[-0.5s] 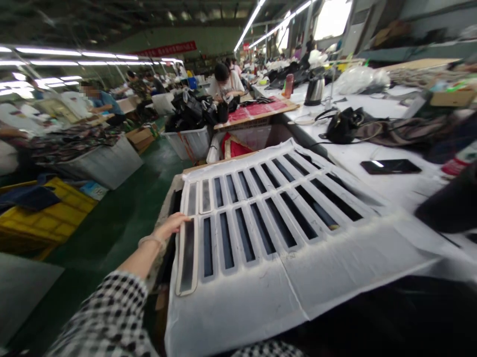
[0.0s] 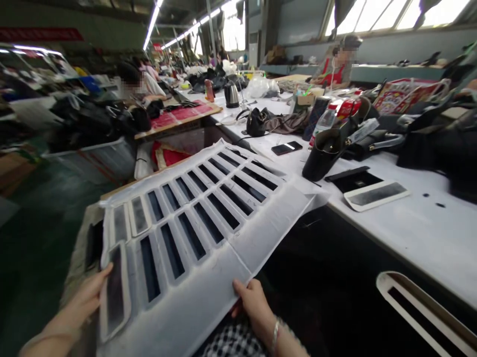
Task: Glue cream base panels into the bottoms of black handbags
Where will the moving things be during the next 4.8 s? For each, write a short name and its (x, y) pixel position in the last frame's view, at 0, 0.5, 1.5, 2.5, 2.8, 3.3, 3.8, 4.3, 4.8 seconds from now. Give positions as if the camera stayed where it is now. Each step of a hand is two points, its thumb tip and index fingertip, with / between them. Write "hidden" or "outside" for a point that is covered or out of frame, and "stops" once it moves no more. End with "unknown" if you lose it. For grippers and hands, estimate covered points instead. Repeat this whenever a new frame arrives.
black handbag with cream lining: (425, 322) (425, 322) outside outside outside (407, 353) (405, 355) outside outside
cream base panel with grey strip: hidden (175, 222) hidden outside outside (459, 343) (459, 348) outside outside

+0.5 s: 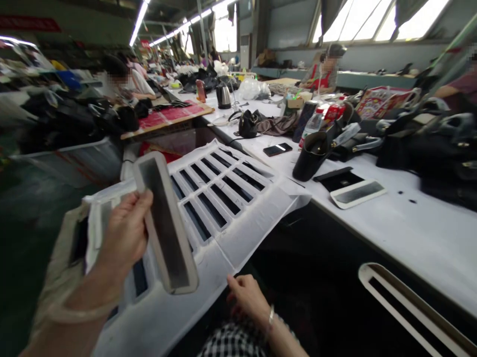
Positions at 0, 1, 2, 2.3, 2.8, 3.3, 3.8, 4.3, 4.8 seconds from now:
black handbag with cream lining: (410, 319) outside (408, 347) (392, 343) (387, 338) (386, 340) (388, 354) (382, 347) (383, 348)
cream base panel with grey strip: (166, 224) outside outside (444, 341) (430, 325) (430, 329) (460, 349) (456, 340) (460, 344)
left hand: (174, 190)/(173, 194) outside (384, 284)/(387, 269) (367, 268)/(368, 268) (363, 257)/(377, 272) (369, 259)/(379, 270) (364, 260)/(377, 273) (362, 262)/(372, 270) (362, 263)/(371, 272)

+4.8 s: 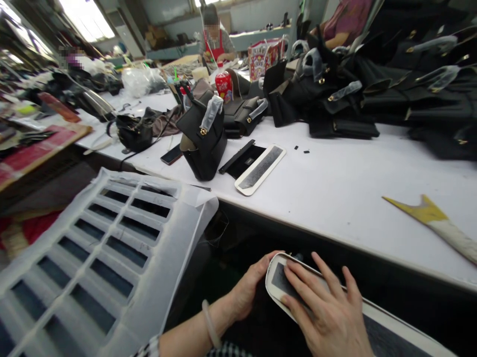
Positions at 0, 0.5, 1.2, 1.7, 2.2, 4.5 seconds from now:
black handbag with cream lining: (306, 335) (304, 336) (308, 330) (319, 318) outside outside
cream base panel with grey strip: (343, 315) (347, 319) (347, 318) (346, 303) (372, 343) (366, 338)
left hand: (268, 257)/(282, 255) (271, 258)/(284, 254) (277, 265)/(283, 254) (283, 262)/(284, 253) (283, 272)/(286, 250) outside
right hand: (287, 293)/(282, 268) (287, 293)/(284, 268) (287, 296)/(282, 269) (289, 289)/(285, 263) (288, 289)/(280, 267) (417, 348)/(379, 332)

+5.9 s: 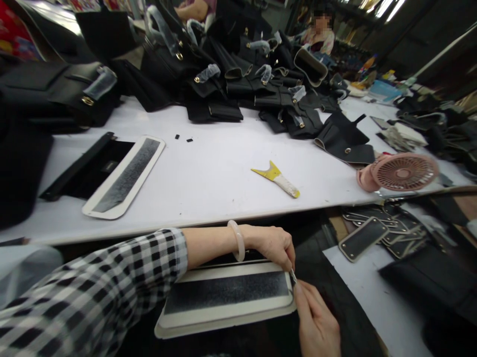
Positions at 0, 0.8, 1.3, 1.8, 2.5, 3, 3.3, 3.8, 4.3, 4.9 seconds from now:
black handbag with cream lining: (231, 327) (227, 330) (225, 332) (227, 330) (238, 323) (231, 300) (238, 301) (229, 305) (234, 316) (233, 332)
cream base panel with grey strip: (230, 295) (227, 296) (225, 302) (228, 298) (241, 288) (236, 293) (238, 293) (239, 294) (237, 295) (234, 300)
left hand: (289, 270)/(293, 273) (287, 271)/(293, 274) (284, 269)/(291, 279) (276, 274)/(298, 265) (234, 271)/(240, 251) (260, 266)/(267, 267) (264, 276)/(273, 261) (267, 286)/(272, 266) (263, 298)/(263, 287) (184, 270)/(195, 257)
right hand: (295, 285)/(287, 279) (285, 278)/(276, 289) (278, 280)/(279, 298) (280, 282)/(277, 294) (283, 250)/(269, 268) (237, 257)/(235, 255) unknown

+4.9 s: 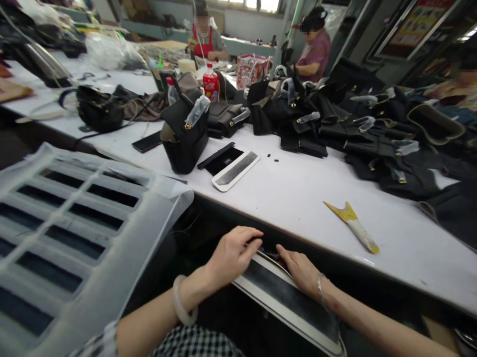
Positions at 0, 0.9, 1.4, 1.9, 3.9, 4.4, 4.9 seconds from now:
black handbag with cream lining: (276, 319) (260, 301) (257, 297) (270, 307) (273, 311) (275, 309) (273, 316)
cream base panel with grey strip: (283, 296) (270, 286) (267, 285) (275, 288) (284, 290) stops
left hand: (261, 243)/(266, 240) (254, 256)/(254, 253) (255, 251)/(258, 247) (260, 242)/(251, 245) (316, 331)/(312, 329) (311, 326)/(308, 326) (312, 325)/(307, 326)
right hand: (277, 246)/(274, 264) (259, 249)/(251, 254) (248, 248)/(240, 245) (264, 257)/(257, 247) unknown

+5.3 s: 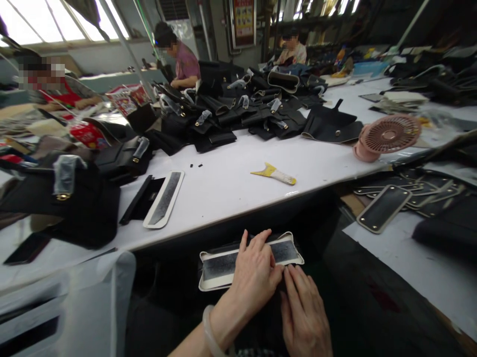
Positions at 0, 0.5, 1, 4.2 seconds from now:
black handbag with cream lining: (250, 291) (249, 281) (248, 277) (253, 284)
yellow scraper tool: (274, 175) (274, 175) (274, 175) (310, 260)
left hand: (277, 265)/(275, 266) (257, 272)/(260, 278) (239, 275)/(240, 281) (321, 228)/(305, 263)
right hand: (286, 296)/(287, 273) (267, 296)/(269, 275) (249, 301)/(251, 278) (308, 232)/(302, 242)

